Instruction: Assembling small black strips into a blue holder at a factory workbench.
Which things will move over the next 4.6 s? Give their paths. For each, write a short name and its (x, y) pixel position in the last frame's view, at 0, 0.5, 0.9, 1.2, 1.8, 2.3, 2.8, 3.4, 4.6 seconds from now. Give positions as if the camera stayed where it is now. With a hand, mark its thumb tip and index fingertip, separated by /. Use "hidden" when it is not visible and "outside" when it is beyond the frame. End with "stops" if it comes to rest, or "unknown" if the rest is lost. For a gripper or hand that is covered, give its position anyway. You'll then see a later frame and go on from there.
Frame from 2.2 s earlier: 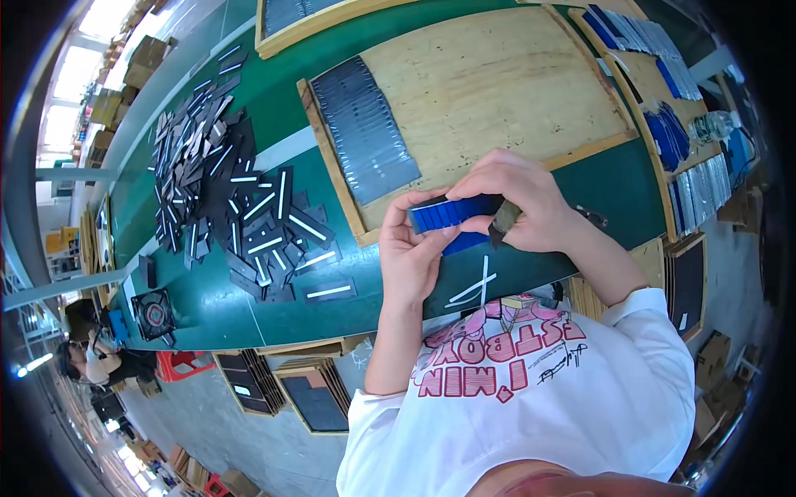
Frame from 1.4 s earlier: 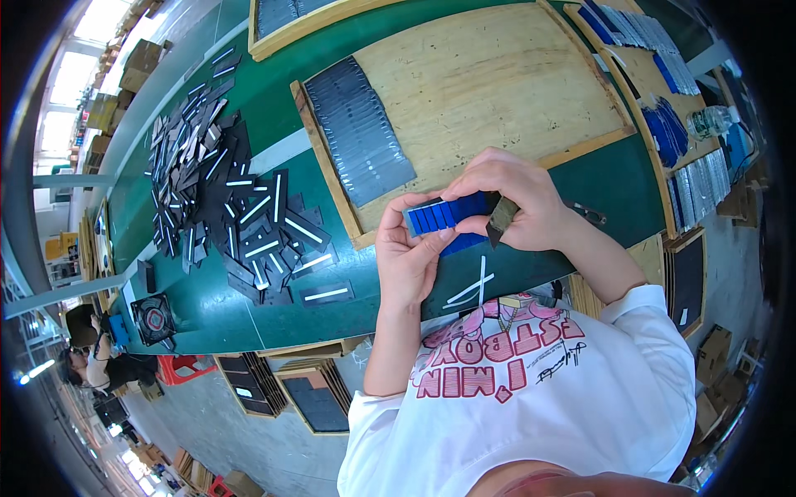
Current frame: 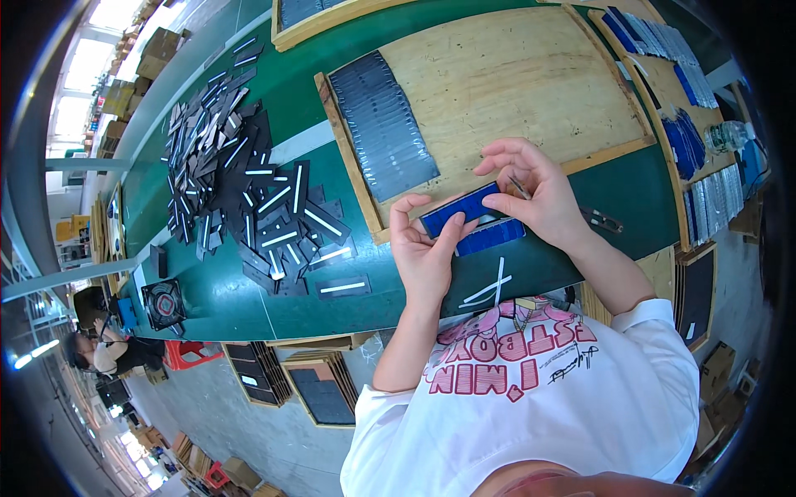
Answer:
blue solar cell strip on black backing: (461, 210) (477, 213) (475, 204) (475, 217) (408, 190) stops
small tape-wrapped blade: (520, 188) (521, 172) (549, 160) (549, 178) (428, 187) (444, 211) (489, 214) (518, 244) (516, 246)
black backing strip: (343, 287) (343, 287) (343, 287) (343, 287) (345, 288) (406, 268) (482, 254) (417, 224) (427, 216)
left hand: (456, 215)/(429, 195) (453, 218)/(444, 194) (432, 223)/(415, 206) (424, 229)/(428, 222) (345, 298)/(339, 277) (407, 266)/(389, 244) (472, 268)/(452, 220) (419, 240)/(392, 209) (432, 233)/(405, 203)
right hand: (489, 204)/(487, 155) (488, 195)/(490, 148) (507, 178)/(504, 149) (503, 209)/(493, 163) (432, 197)/(402, 170) (421, 237)/(411, 216) (470, 236)/(483, 207) (512, 244)/(501, 228) (509, 243)/(496, 228)

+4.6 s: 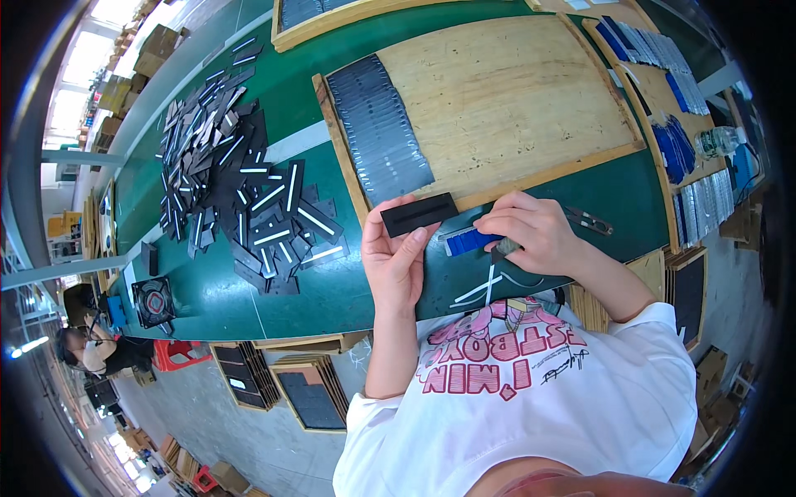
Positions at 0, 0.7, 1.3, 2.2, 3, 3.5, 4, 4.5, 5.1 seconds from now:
small tape-wrapped blade: (506, 246) (511, 241) (521, 224) (507, 223) (504, 220) (501, 220) (510, 194) (506, 190) (528, 170)
black backing strip: (419, 215) (417, 215) (450, 213) (459, 213) (459, 216) (459, 215) (451, 212) (461, 209) (462, 214)
blue solar cell strip: (476, 240) (480, 237) (473, 228) (466, 218) (460, 219) (461, 217) (451, 214) (461, 210) (462, 215)
left hand: (423, 232)/(398, 202) (422, 233)/(397, 204) (454, 239)/(429, 203) (462, 233)/(438, 200) (460, 234)/(434, 200) (464, 235)/(436, 200) (450, 223)/(416, 199) (434, 219)/(422, 198) (427, 224)/(417, 203)
right hand: (500, 243)/(486, 228) (500, 244)/(488, 220) (493, 240)/(487, 206) (492, 224)/(475, 197) (479, 228)/(471, 200) (486, 224)/(473, 197) (482, 212)/(477, 166) (476, 206)/(476, 161) (492, 186)/(488, 158)

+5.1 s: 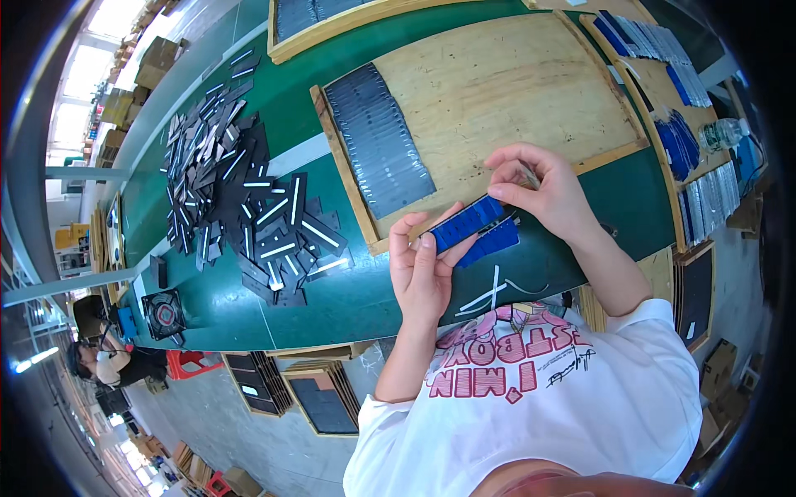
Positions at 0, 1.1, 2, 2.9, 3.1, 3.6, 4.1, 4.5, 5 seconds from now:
small tape-wrapped blade: (529, 176) (420, 204) (447, 211) (533, 203) (540, 222) (521, 252) (523, 253) (532, 228) (517, 235)
black backing strip: (464, 224) (404, 201) stops
blue solar cell strip: (464, 224) (401, 203) hidden hidden hidden hidden hidden hidden hidden
black backing strip: (320, 232) (321, 232) (415, 245) (464, 260) (462, 245) (417, 229) (412, 218) (454, 220) (457, 221)
blue solar cell strip: (490, 245) (490, 245) (490, 245) hidden hidden (484, 248) (483, 247) (478, 226) (473, 223)
left hand: (429, 235)/(419, 214) (337, 250)/(326, 237) (417, 260)/(411, 227) (455, 263)/(444, 246) (456, 252)/(441, 226) (429, 247)/(396, 207) (423, 233)/(389, 206) (466, 240)/(438, 207) (467, 237)/(444, 205)
right hand: (493, 194)/(488, 166) (432, 209)/(405, 189) (426, 225)/(437, 204) (495, 215)/(496, 224) (496, 241)/(494, 227) (493, 253)/(490, 233) (498, 254)/(492, 235) (491, 246)/(488, 211) (483, 238)/(475, 206)

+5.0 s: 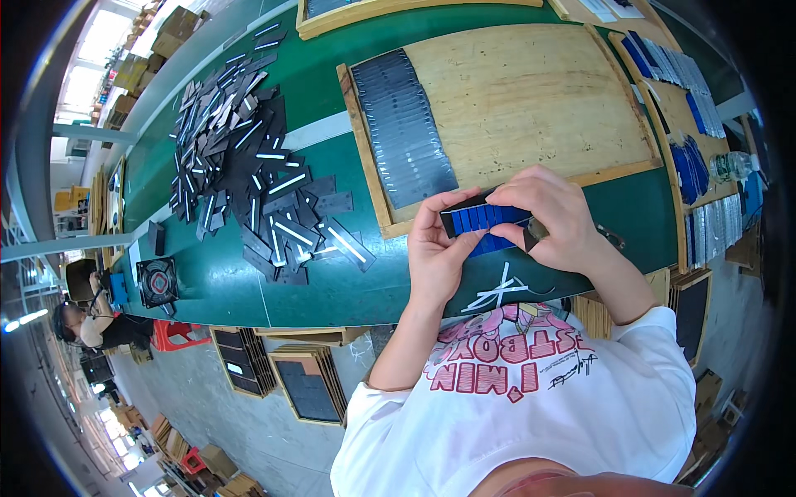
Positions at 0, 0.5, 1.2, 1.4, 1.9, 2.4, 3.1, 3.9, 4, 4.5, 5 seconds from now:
small tape-wrapped blade: (535, 232) (534, 226) (536, 223) (537, 223) (537, 224) (532, 223) (555, 206) (548, 206) (549, 206) (580, 207) (554, 220)
left hand: (483, 231)/(463, 196) (481, 230)/(459, 195) (482, 232)/(460, 196) (483, 232)/(459, 195) (482, 231)/(460, 195) (482, 233)/(460, 198) (475, 232)/(452, 198) (473, 232)/(453, 199) (473, 232)/(452, 198) (470, 241)/(447, 203) (479, 244)/(456, 207)
right hand: (500, 232)/(499, 199) (493, 234)/(492, 200) (491, 232)/(495, 200) (494, 234)/(494, 200) (491, 233)/(493, 199) (491, 231)/(493, 197) (509, 220)/(513, 182) (503, 221)/(511, 181) (503, 222)/(511, 181) (534, 221)/(539, 184) (514, 230)/(520, 195)

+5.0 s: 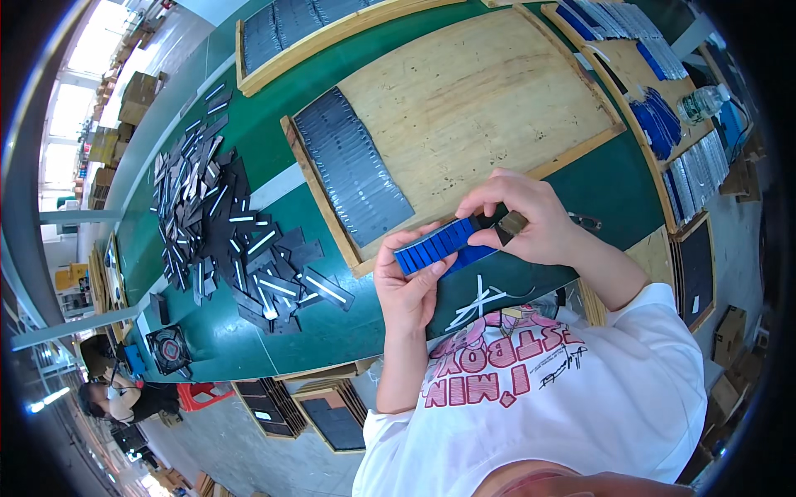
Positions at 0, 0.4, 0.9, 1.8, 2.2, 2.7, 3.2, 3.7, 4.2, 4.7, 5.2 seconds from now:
small tape-wrapped blade: (510, 226) (512, 221) (513, 200) (504, 207) (507, 187) (507, 184) (495, 215) (504, 177) (515, 186) (482, 227) (396, 224)
black backing strip: (437, 246) (437, 244) (437, 231) (441, 238) (441, 243) (444, 246) (449, 235) (450, 238) (447, 229) (451, 238) (387, 224)
blue solar cell strip: (437, 246) (437, 244) (435, 233) (439, 238) (440, 242) (444, 244) (448, 234) (448, 238) (443, 231) (443, 244) (379, 231)
left hand: (442, 266)/(413, 235) (442, 264)/(414, 235) (422, 249)/(400, 219) (431, 249)/(415, 230) (433, 254)/(414, 233) (434, 257)/(417, 235) (421, 248)/(414, 223) (416, 252)/(410, 227) (402, 245)/(397, 239) (399, 255)/(405, 242) (338, 286)/(304, 279)
right hand: (473, 245)/(468, 211) (476, 237)/(471, 200) (478, 231)/(468, 189) (475, 235)/(465, 212) (480, 208)/(467, 192) (484, 216)/(472, 192) (461, 234)/(459, 182) (468, 210)/(464, 176) (474, 205)/(470, 179) (448, 269)/(427, 227) (404, 233)/(371, 213)

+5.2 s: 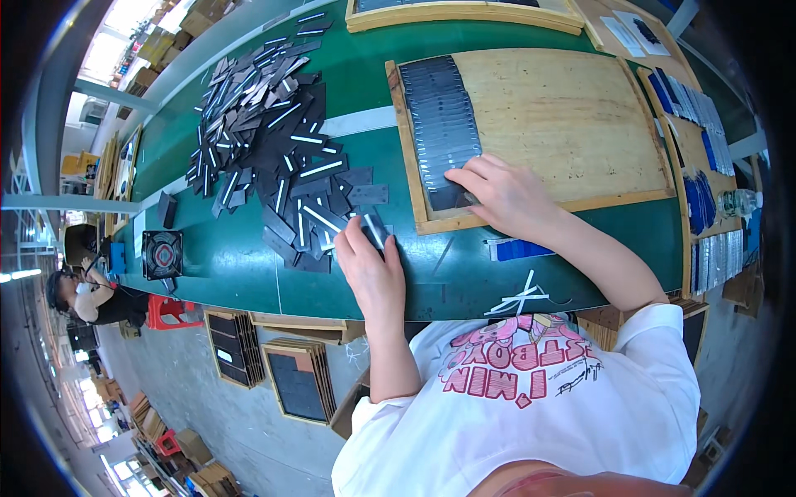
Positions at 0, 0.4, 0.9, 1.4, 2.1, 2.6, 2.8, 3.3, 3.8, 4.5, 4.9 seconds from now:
small tape-wrapped blade: (473, 198) (477, 200) (508, 214) (534, 309) (571, 240) (553, 264) (555, 269) (568, 260) (585, 231) (578, 234) (573, 234)
black backing strip: (374, 232) (388, 232) (479, 237) (478, 235) (501, 233) (480, 210) (481, 208) (480, 204) (512, 217) stops
blue solar cell strip: (524, 248) (524, 248) (524, 248) (524, 248) (524, 248) (518, 251) (518, 251) (524, 252) (529, 226) (522, 226) (517, 224)
left hand: (387, 239)/(357, 219) (388, 248)/(365, 222) (475, 250)/(475, 212) (466, 245)/(467, 223) (502, 256)/(477, 205) (481, 227)/(454, 192) (480, 225)/(455, 189) (482, 223)/(456, 188) (513, 241)/(497, 204) stops
right hand: (475, 209)/(455, 177) (474, 212)/(456, 178) (489, 222)/(507, 207) (509, 335)/(518, 300) (541, 251)/(544, 237) (532, 260)/(534, 239) (534, 260)/(533, 241) (537, 261)/(540, 237) (540, 242)/(546, 208) (536, 241)/(545, 204) (533, 239)/(540, 203)

